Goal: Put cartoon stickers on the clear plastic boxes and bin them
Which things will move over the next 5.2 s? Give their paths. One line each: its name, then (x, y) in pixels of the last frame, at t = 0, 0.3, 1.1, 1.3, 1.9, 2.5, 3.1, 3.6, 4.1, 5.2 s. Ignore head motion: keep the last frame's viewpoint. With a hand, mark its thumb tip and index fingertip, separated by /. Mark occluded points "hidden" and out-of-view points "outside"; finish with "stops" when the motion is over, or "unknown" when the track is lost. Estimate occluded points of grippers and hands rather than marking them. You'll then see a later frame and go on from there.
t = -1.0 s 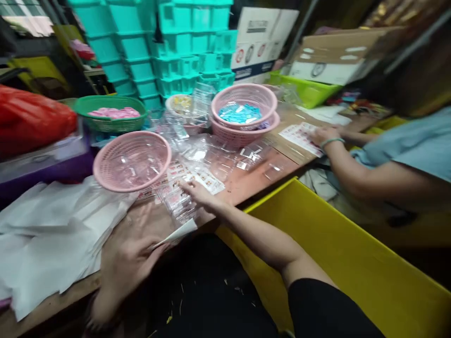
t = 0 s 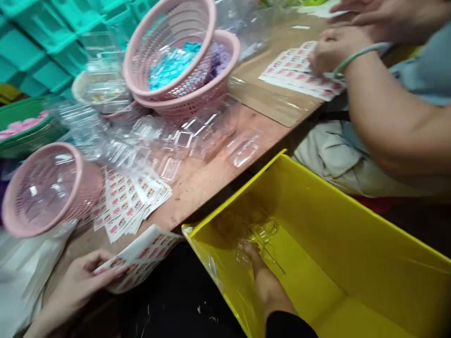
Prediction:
clear plastic box: (247, 250) (233, 280) hidden hidden hidden hidden hidden hidden hidden hidden
cartoon sticker sheet: (140, 257) (158, 251) (106, 273) (90, 261) (103, 238) (54, 263) stops
clear plastic box: hidden hidden hidden hidden (87, 130) (95, 134) (62, 247) (35, 262) (40, 259) (67, 249)
left hand: (128, 265)/(118, 266) (132, 270)/(139, 266) (56, 276)/(86, 262) (37, 262)/(73, 250) (59, 247)/(70, 242) (45, 245)/(68, 231) (26, 253)/(73, 223) (17, 259)/(67, 226) (24, 255)/(64, 227) (57, 246)/(90, 216)
right hand: (243, 229)/(247, 231) (207, 206)/(209, 189) (75, 247)/(86, 244) (55, 237)/(52, 238) (88, 145)/(103, 109) (88, 141)/(109, 102) outside/(9, 232) outside/(50, 250) (6, 270)/(56, 245) (70, 274)/(41, 245)

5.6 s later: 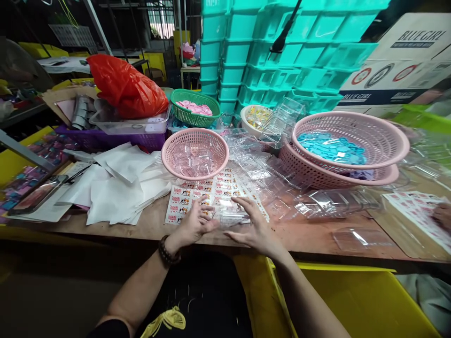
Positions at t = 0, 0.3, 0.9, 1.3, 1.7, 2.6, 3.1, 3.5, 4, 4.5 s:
cartoon sticker sheet: (186, 206) (191, 206) (184, 211) (194, 241) (201, 274) (208, 249) (206, 249) (209, 250) (212, 239) (218, 223)
clear plastic box: (230, 211) (235, 203) (232, 203) (232, 203) (232, 203) (229, 206) (229, 207) (231, 207) (232, 204) (243, 190)
left hand: (216, 218)/(207, 196) (182, 198)/(168, 189) (175, 211)/(151, 185) (191, 226)/(188, 224) (200, 247)/(196, 239) (214, 213)/(221, 199) (218, 218)/(222, 198) (220, 220)/(224, 197) (222, 215)/(222, 192) (240, 201)/(234, 178)
right hand: (226, 228)/(231, 197) (228, 214)/(240, 187) (199, 211)/(199, 209) (208, 221)/(208, 222) (226, 252)/(214, 256) (230, 199)/(235, 206) (231, 201)/(235, 207) (232, 200)/(236, 208) (238, 202)/(242, 204) (242, 205)/(241, 204)

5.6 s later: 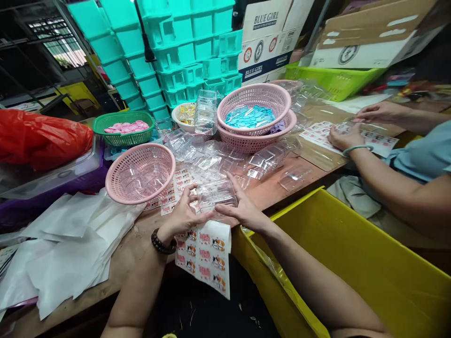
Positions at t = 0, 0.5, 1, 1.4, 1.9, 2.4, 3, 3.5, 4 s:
cartoon sticker sheet: (204, 255) (218, 242) (222, 248) (217, 249) (204, 244) (192, 240) (149, 226) stops
clear plastic box: (215, 196) (294, 284) (297, 288) hidden hidden hidden hidden hidden hidden
clear plastic box: hidden hidden hidden hidden hidden hidden hidden (189, 220) (184, 230)
left hand: (213, 211)/(199, 185) (218, 207)/(210, 203) (224, 215)/(214, 205) (214, 239)/(201, 205) (193, 229)/(195, 224) (173, 225)/(177, 232) (180, 226)/(189, 214) (179, 228)/(175, 214) (160, 224)/(175, 218)
right hand: (216, 203)/(223, 172) (288, 258)/(292, 272) (287, 228)/(282, 230) (223, 244)/(228, 239) (194, 223)/(199, 225) (212, 229)/(201, 232) (215, 218)/(231, 205) (214, 237)/(215, 238) (176, 234)/(189, 231)

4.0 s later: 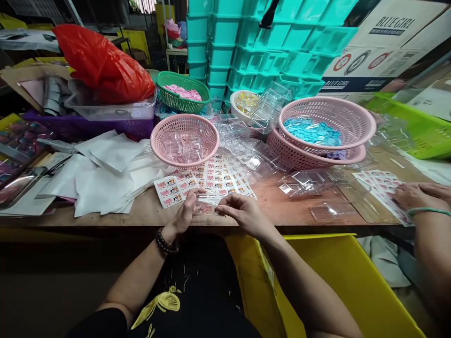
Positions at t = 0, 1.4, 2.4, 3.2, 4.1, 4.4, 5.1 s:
cartoon sticker sheet: (175, 189) (175, 189) (192, 203) (210, 237) (182, 198) stops
clear plastic box: (207, 207) (285, 224) (281, 288) hidden hidden hidden hidden
clear plastic box: hidden hidden hidden hidden (262, 160) (262, 160) (251, 158)
left hand: (195, 191)/(205, 193) (209, 213)/(198, 188) (186, 194)/(176, 194) (213, 227)/(202, 231) (213, 196)/(212, 192) (230, 187)/(226, 179) (235, 152)/(233, 160)
right hand: (213, 206)/(219, 209) (288, 240)/(279, 212) (315, 233)/(317, 227) (224, 220)/(219, 220) (242, 171)/(275, 161) (237, 168)/(272, 155) (244, 170)/(274, 154)

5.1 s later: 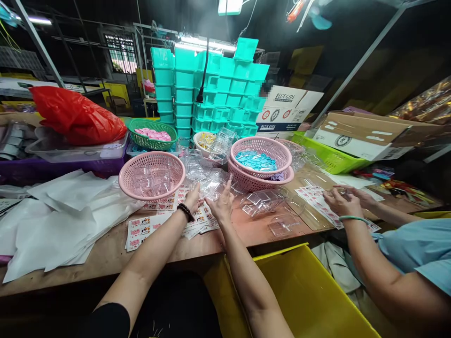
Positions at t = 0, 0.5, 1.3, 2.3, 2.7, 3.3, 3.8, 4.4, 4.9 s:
cartoon sticker sheet: (147, 231) (147, 231) (147, 231) (147, 231) (147, 231) (147, 231) (147, 231) (153, 227) (137, 225)
clear plastic box: (211, 186) (217, 202) (183, 240) (180, 232) (170, 231) (167, 231) (171, 230) (189, 214) (169, 209)
left hand: (200, 181)/(199, 188) (210, 196)/(210, 204) (170, 222)/(191, 228) (172, 216)/(184, 218) (167, 215)/(181, 216) (167, 217)/(179, 215) (168, 218)/(176, 213) (154, 225)/(146, 212) (138, 230)/(136, 223)
right hand: (208, 197)/(229, 181) (219, 212)/(245, 181) (186, 217)/(191, 186) (195, 207)/(196, 207) (175, 216)/(182, 217) (171, 215)/(180, 219) (179, 215)/(192, 201) (190, 197)/(197, 204) (143, 226)/(144, 226)

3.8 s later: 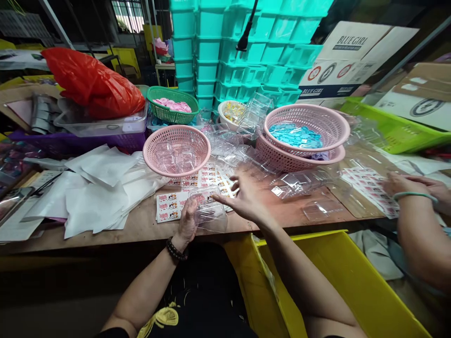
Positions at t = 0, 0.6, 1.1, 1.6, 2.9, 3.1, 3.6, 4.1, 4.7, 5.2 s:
cartoon sticker sheet: (174, 207) (181, 204) (168, 203) (188, 228) (214, 230) (214, 229) (217, 228) (215, 229) (214, 229) (210, 243)
clear plastic box: (211, 213) (221, 195) (210, 192) (210, 192) (225, 197) (225, 194) (226, 195) (227, 197) (221, 198) (221, 198)
left hand: (198, 198)/(204, 193) (182, 202)/(173, 190) (170, 207)/(167, 200) (176, 209)/(178, 211) (205, 219)/(209, 220) (207, 217)/(212, 218) (211, 217)/(216, 218) (215, 214)/(215, 217) (211, 218)/(206, 199) (209, 227)/(208, 215)
right hand: (211, 196)/(222, 181) (218, 176)/(224, 183) (174, 204)/(174, 203) (185, 205)/(180, 205) (222, 185)/(233, 187) (221, 185)/(232, 188) (223, 186)/(233, 188) (225, 187)/(234, 183) (225, 221)/(228, 222) (227, 220)/(232, 227)

